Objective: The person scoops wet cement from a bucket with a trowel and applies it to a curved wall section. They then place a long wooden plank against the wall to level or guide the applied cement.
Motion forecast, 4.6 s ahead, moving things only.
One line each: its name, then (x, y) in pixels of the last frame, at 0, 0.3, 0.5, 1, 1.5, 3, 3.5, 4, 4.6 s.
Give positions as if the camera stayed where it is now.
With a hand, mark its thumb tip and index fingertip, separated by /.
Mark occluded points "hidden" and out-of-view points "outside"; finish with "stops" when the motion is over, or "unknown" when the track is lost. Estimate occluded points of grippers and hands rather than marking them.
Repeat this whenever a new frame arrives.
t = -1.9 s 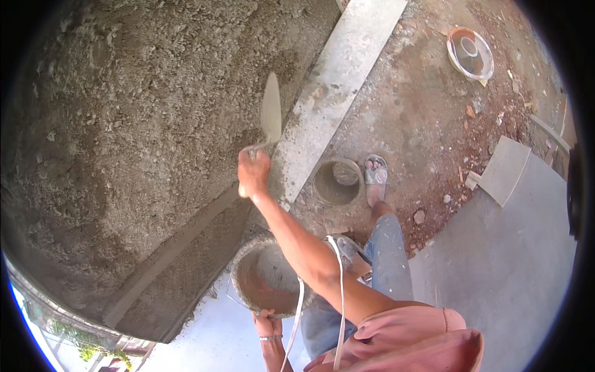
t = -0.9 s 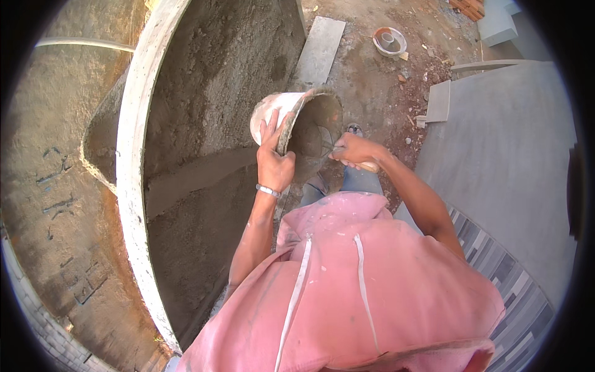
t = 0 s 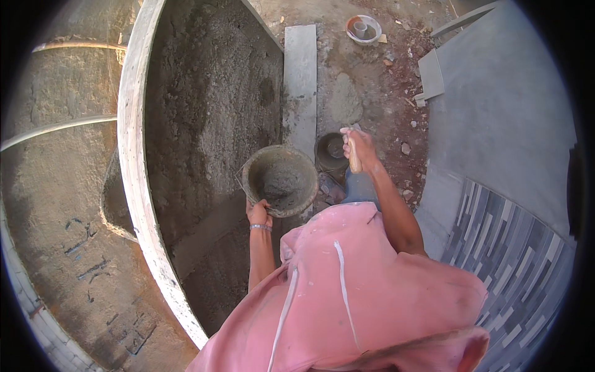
pointed trowel with wooden handle: (348, 116) (388, 73) (311, 82) (306, 165) (323, 196) (292, 114) (305, 184) (306, 196) (360, 188)
cement bucket with wire handle: (280, 180) (279, 202) (286, 209) (291, 178) (292, 195) (289, 220) (287, 198) (298, 185) (344, 180)
left hand: (266, 206)/(256, 191) (269, 227)/(258, 215) (281, 237)/(267, 227) (282, 202)/(269, 189) (284, 217)/(278, 183) (284, 243)/(273, 232) (275, 224)/(261, 206) (286, 217)/(267, 190) (331, 208)/(313, 175)
right hand: (348, 131)/(341, 132) (371, 83)/(376, 79) (298, 94)/(300, 90) (328, 173)/(329, 171) (328, 199)/(339, 202) (287, 131)/(289, 131) (332, 205)/(329, 196) (329, 218)/(333, 215) (372, 185)/(373, 192)

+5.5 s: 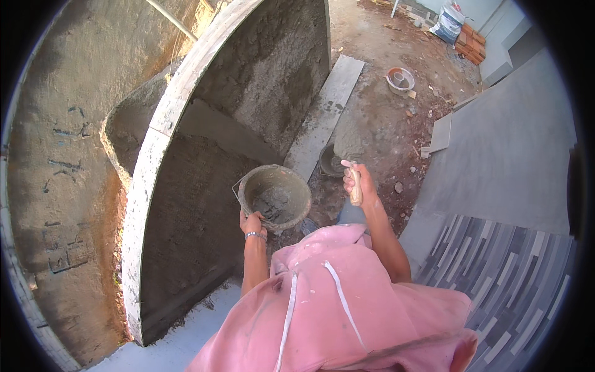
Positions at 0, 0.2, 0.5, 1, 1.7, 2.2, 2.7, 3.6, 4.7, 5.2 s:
pointed trowel with wooden handle: (350, 153) (404, 128) (354, 90) (269, 203) (277, 212) (273, 235) (325, 155) (275, 98) (295, 165) (296, 158)
cement bucket with wire handle: (274, 197) (253, 228) (240, 259) (258, 214) (255, 221) (255, 212) (277, 179) (266, 177) (275, 170) (262, 190)
left hand: (260, 217)/(247, 201) (241, 246)/(230, 233) (231, 280)/(218, 270) (245, 238)/(232, 222) (237, 235)/(230, 214) (231, 229)/(223, 201) (261, 196)/(250, 190) (257, 198)/(243, 200) (273, 188)/(252, 184) (269, 201)/(247, 190)
right hand: (355, 164)/(343, 163) (389, 136)/(387, 130) (329, 95)/(333, 96) (291, 215)/(290, 211) (288, 223)/(300, 226) (280, 237)/(285, 245) (336, 168)/(326, 173) (284, 120)/(282, 119) (314, 179)/(314, 170) (302, 161)/(309, 160)

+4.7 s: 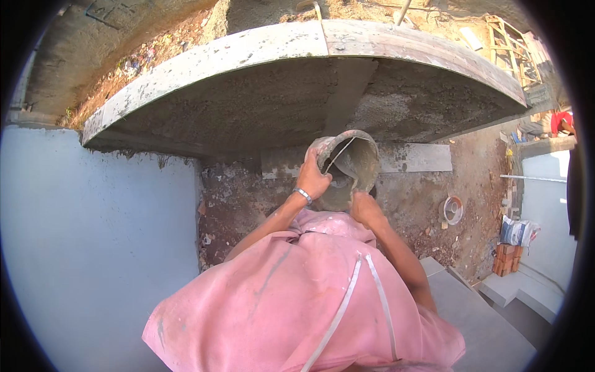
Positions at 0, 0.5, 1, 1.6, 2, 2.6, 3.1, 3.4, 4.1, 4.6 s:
pointed trowel with wooden handle: (353, 179) (361, 177) (326, 199) (356, 172) (415, 191) (484, 118) (395, 176) (379, 162) (378, 189) (388, 194)
cement bucket with wire handle: (344, 167) (319, 165) (335, 174) (356, 161) (338, 160) (336, 152) (377, 165) (377, 172) (382, 175) (419, 175)
left hand: (326, 175)/(317, 152) (312, 177)/(309, 150) (319, 176)/(330, 152) (328, 157)/(326, 138) (321, 158)/(315, 143) (321, 159)/(309, 147) (363, 162)/(355, 159) (370, 154)/(358, 157) (383, 146)/(361, 145) (423, 154)/(403, 147)
right hand: (352, 203)/(358, 198) (362, 185)/(365, 189) (338, 203)/(326, 207) (354, 197)/(341, 197) (412, 203)/(405, 191) (473, 118)/(470, 118) (394, 194)/(394, 194) (377, 190)/(379, 189) (381, 194)/(371, 202) (393, 202)/(384, 214)

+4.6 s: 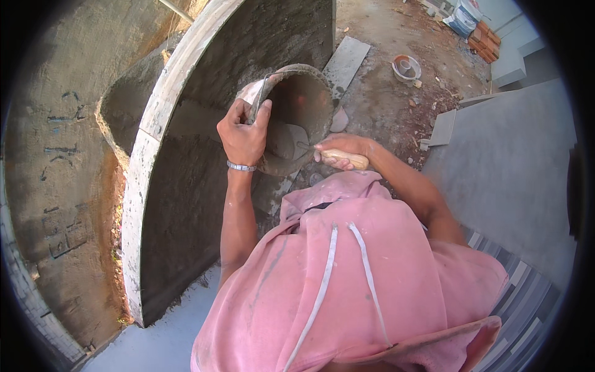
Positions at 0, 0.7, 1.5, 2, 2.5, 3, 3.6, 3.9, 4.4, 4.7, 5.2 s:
pointed trowel with wooden handle: (305, 147) (317, 102) outside (314, 65) (306, 80) (298, 124) (346, 79) (419, 37) (282, 4) (335, 54) (304, 46)
cement bucket with wire handle: (286, 116) (279, 115) (292, 100) (299, 57) (282, 77) (292, 84) (284, 110) (278, 136) (295, 90) (308, 53) (306, 54)
left hand: (266, 104)/(249, 122) (256, 113)/(252, 130) (266, 102)/(260, 115) (279, 58)/(271, 71) (262, 74)/(251, 93) (269, 87)/(250, 107) (261, 107)/(255, 123) (257, 137)/(251, 150) (267, 99)/(268, 106) (277, 55)/(279, 67) (267, 47)/(263, 66)
right hand: (314, 146)/(322, 161) (333, 117)/(330, 121) (287, 3)/(290, 5) (330, 87)/(334, 89) (309, 89)/(319, 99) (311, 135)/(316, 144) (349, 96)/(346, 98) (399, 38)/(398, 39) (278, 23)/(278, 28) (353, 64)/(354, 67) (332, 70)/(335, 68)

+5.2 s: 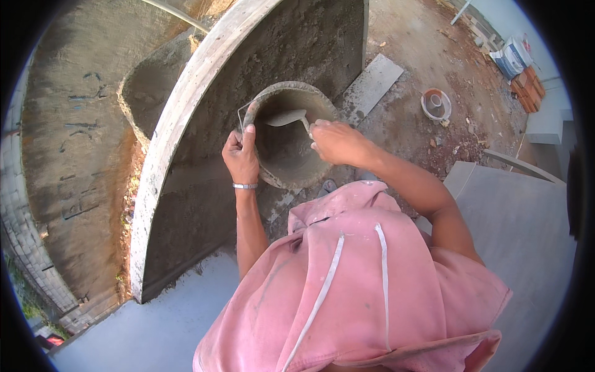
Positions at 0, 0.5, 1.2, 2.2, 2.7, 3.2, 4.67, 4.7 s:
pointed trowel with wooden handle: (296, 117) (280, 181) (293, 190) (452, 128) (278, 89) (324, 152) (441, 144) (444, 140)
cement bucket with wire handle: (292, 135) (266, 168) (272, 175) (272, 186) (274, 184) (303, 162) (274, 209) (270, 213)
left hand: (249, 126)/(243, 149) (232, 153)/(226, 172) (260, 163)/(243, 179) (249, 183)/(252, 192) (247, 183)/(251, 191) (289, 157)/(272, 173) (256, 211)/(256, 216) (253, 215)/(253, 220)
right hand: (319, 153)/(325, 148) (295, 202)/(304, 198) (304, 188)/(303, 199) (443, 122)/(439, 118) (273, 124)/(273, 124) (330, 191)/(331, 182) (427, 145)/(428, 140) (424, 139)/(427, 135)

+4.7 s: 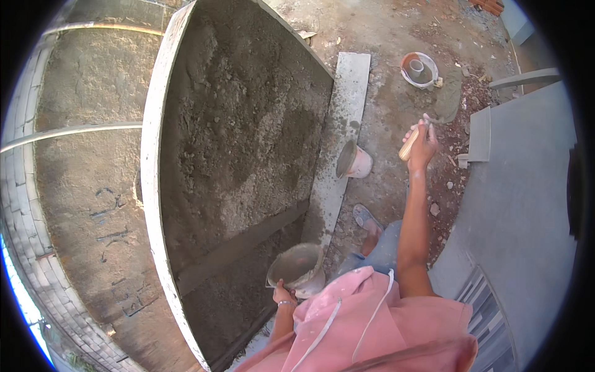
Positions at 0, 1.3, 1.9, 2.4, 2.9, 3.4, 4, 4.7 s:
pointed trowel with wooden handle: (439, 110) (272, 241) (282, 230) (249, 219) (267, 239) (295, 270) (271, 232) (259, 53)
cement bucket with wire handle: (297, 270) (272, 239) (252, 247) (243, 258) (244, 262) (228, 307) (249, 206) (289, 268)
left hand: (281, 278)/(282, 282) (240, 246)/(240, 254) (228, 253)/(228, 267) (213, 265)/(216, 276) (212, 269)/(214, 279) (218, 330)/(214, 335) (223, 239)/(236, 248) (277, 278)/(281, 280)
right hand: (416, 123)/(418, 115) (305, 258)/(313, 246) (303, 254)/(312, 242) (294, 259)/(301, 245) (301, 270)/(307, 250) (297, 272)/(291, 278) (321, 246)/(293, 254) (251, 89)/(258, 86)

